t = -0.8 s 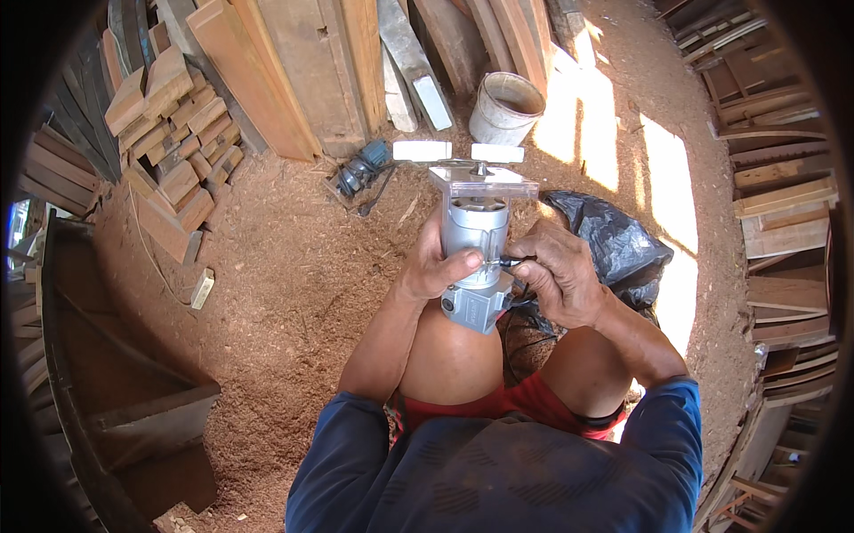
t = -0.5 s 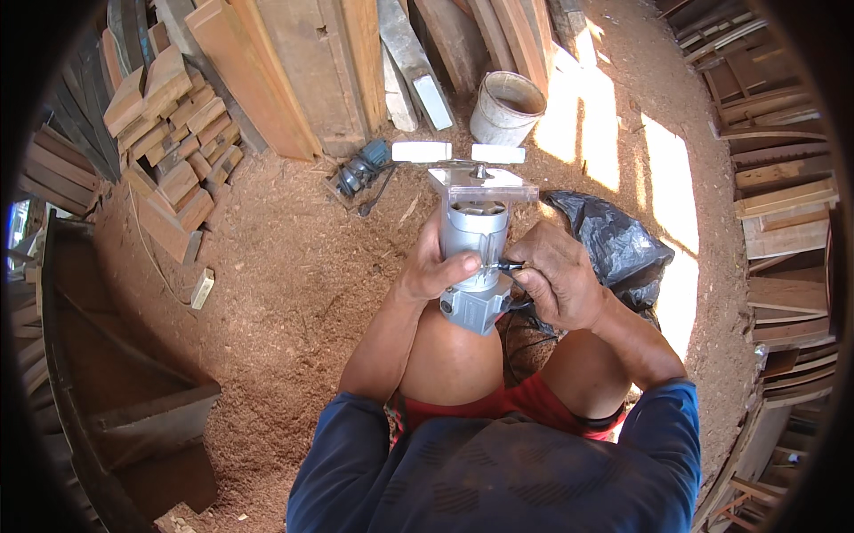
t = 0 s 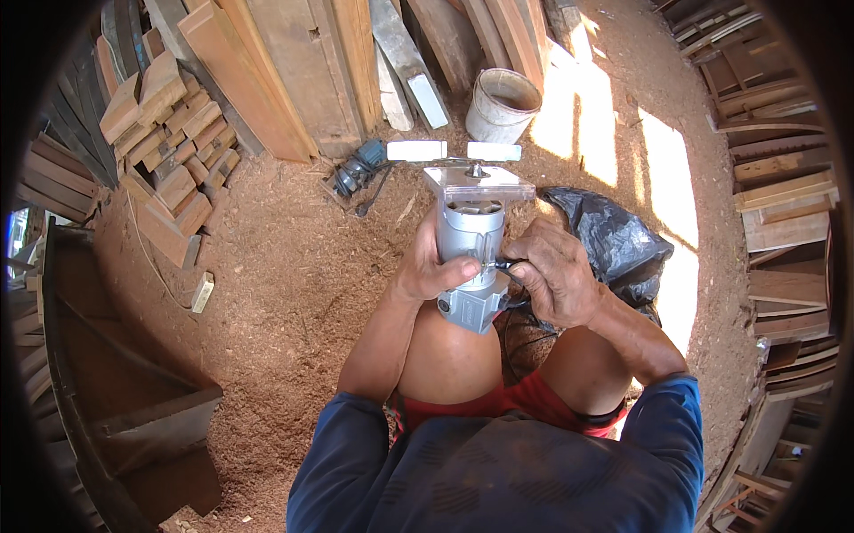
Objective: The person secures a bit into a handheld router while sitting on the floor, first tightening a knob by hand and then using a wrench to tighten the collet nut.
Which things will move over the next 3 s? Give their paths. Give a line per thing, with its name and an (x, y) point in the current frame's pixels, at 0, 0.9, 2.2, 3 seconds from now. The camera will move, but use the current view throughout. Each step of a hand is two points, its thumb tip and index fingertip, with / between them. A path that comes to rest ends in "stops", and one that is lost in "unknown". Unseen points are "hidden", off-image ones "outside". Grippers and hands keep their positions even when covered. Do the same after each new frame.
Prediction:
silver handheld router with edge guide: (471, 249) (473, 251) (478, 201) (470, 181)
left hand: (475, 265)/(485, 203) (478, 266)/(487, 202) (439, 199)/(517, 148) (419, 167)/(510, 147)
right hand: (513, 268)/(512, 255) (516, 268)/(509, 255) (504, 286)/(482, 261) (520, 315)/(539, 257)

